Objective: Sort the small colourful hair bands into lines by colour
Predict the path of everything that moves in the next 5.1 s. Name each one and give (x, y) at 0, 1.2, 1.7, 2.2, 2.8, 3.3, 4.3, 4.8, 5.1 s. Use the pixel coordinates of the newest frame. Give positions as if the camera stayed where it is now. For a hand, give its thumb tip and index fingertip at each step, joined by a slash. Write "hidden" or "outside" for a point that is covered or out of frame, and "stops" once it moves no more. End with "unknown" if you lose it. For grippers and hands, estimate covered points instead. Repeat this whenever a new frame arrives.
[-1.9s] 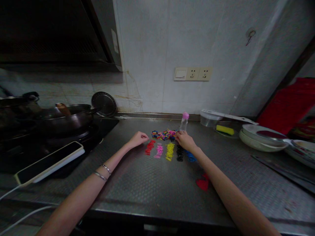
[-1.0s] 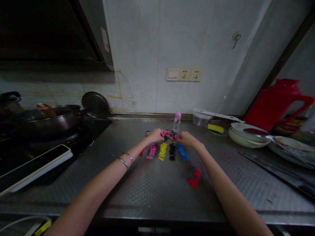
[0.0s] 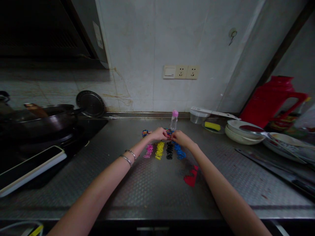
red hair band: (171, 138) (161, 136) (141, 141) hidden hidden hidden hidden hidden hidden
yellow hair band: hidden hidden hidden hidden hidden hidden hidden (168, 132) (161, 139)
left hand: (165, 139)/(167, 141) (141, 129)/(142, 130) (142, 130)/(143, 132) (143, 134)/(145, 135) (142, 138)/(143, 139) (145, 137)/(145, 138) (152, 133)/(153, 135) (151, 133)/(150, 135) (151, 134)/(150, 136)
right hand: (172, 139)/(172, 140) (162, 137)/(162, 139) (142, 141)/(142, 142) (157, 131)/(156, 131) (168, 135)/(167, 136) (168, 134)/(167, 135) (172, 137)/(171, 138) (169, 134)/(169, 134) (165, 141)/(164, 142)

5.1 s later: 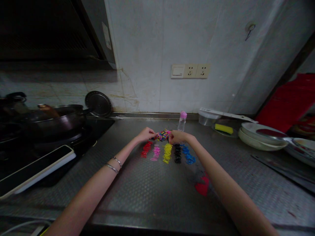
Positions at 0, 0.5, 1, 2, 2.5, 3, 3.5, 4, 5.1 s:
pink hair band: hidden hidden hidden (160, 136) (160, 137) (160, 143) hidden hidden hidden
left hand: (158, 135)/(156, 138) (157, 135)/(155, 138) (155, 135)/(155, 137) (160, 139)/(162, 138) (156, 136)/(157, 137) (155, 137)/(157, 138) (164, 142)/(165, 143) (165, 140)/(166, 141) (158, 135)/(160, 137)
right hand: (173, 143)/(172, 144) (178, 141)/(177, 141) (179, 139)/(177, 140) (161, 136)/(161, 137) (162, 137)/(161, 138) (162, 144)/(161, 145) (176, 134)/(175, 135) (174, 139)/(171, 140) (181, 140)/(178, 142)

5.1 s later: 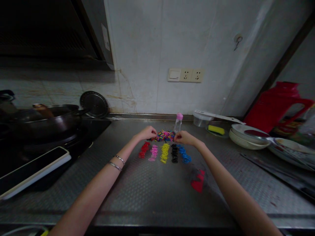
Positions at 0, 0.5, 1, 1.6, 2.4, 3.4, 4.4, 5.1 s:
blue hair band: (175, 138) (177, 140) (179, 143) (184, 144) hidden hidden hidden hidden
red hair band: hidden hidden hidden hidden (180, 140) (163, 138) (147, 143) hidden
left hand: (156, 136)/(157, 138) (162, 141)/(165, 141) (165, 141)/(166, 142) (169, 139)/(170, 140) (156, 140)/(157, 142) (146, 139)/(147, 140) (143, 137)/(144, 139) (146, 139)/(147, 139)
right hand: (177, 141)/(174, 142) (180, 142)/(177, 143) (181, 145)/(179, 146) (190, 146)/(184, 147) (181, 140)/(180, 141) (165, 140)/(163, 139) (149, 145)/(148, 143) (178, 138)/(177, 140)

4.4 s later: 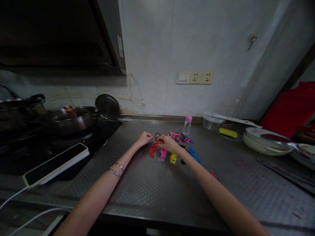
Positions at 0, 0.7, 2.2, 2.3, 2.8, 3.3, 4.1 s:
black hair band: hidden (156, 138) (183, 144) (182, 145) hidden hidden hidden
left hand: (153, 138)/(154, 140) (156, 140)/(156, 139) (181, 146)/(183, 146) (180, 145)/(182, 144) (158, 137)/(158, 137) (153, 137)/(154, 138) (151, 138)/(152, 139)
right hand: (159, 145)/(157, 143) (187, 140)/(186, 141) (188, 143)/(189, 143) (189, 143)/(189, 143) (189, 142)/(189, 138) (189, 142)/(190, 142) (189, 139)/(189, 140)

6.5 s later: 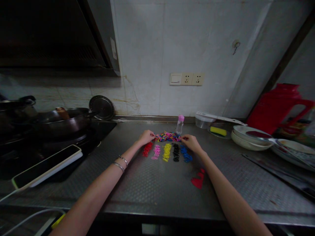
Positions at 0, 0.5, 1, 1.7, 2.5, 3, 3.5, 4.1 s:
pink hair band: hidden hidden hidden hidden (180, 134) (165, 139) (157, 145) hidden
left hand: (155, 137)/(155, 137) (163, 139)/(163, 139) unknown
right hand: (181, 139)/(180, 140) (181, 139)/(180, 140) (181, 140)/(180, 140) (178, 140)/(177, 141) (179, 135)/(179, 136) (166, 141)/(166, 142) (160, 146)/(158, 148) (179, 139)/(179, 141)

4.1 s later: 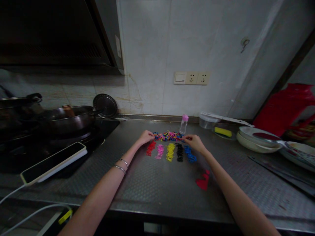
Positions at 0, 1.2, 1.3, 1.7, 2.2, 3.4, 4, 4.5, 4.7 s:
black hair band: hidden (162, 135) (170, 137) (185, 143) hidden hidden hidden hidden hidden
left hand: (155, 138)/(155, 138) (162, 135)/(162, 136) (169, 137)/(169, 138) (185, 144)/(186, 144) (171, 137)/(171, 137) (155, 135)/(155, 136) (165, 140)/(166, 140) (169, 137)/(169, 138) (177, 138)/(177, 139)
right hand: (183, 138)/(183, 140) (186, 140)/(185, 141) (187, 140)/(186, 141) (189, 139)/(188, 140) (186, 141)/(186, 141) (189, 144)/(188, 145) (192, 143)/(189, 144) stops

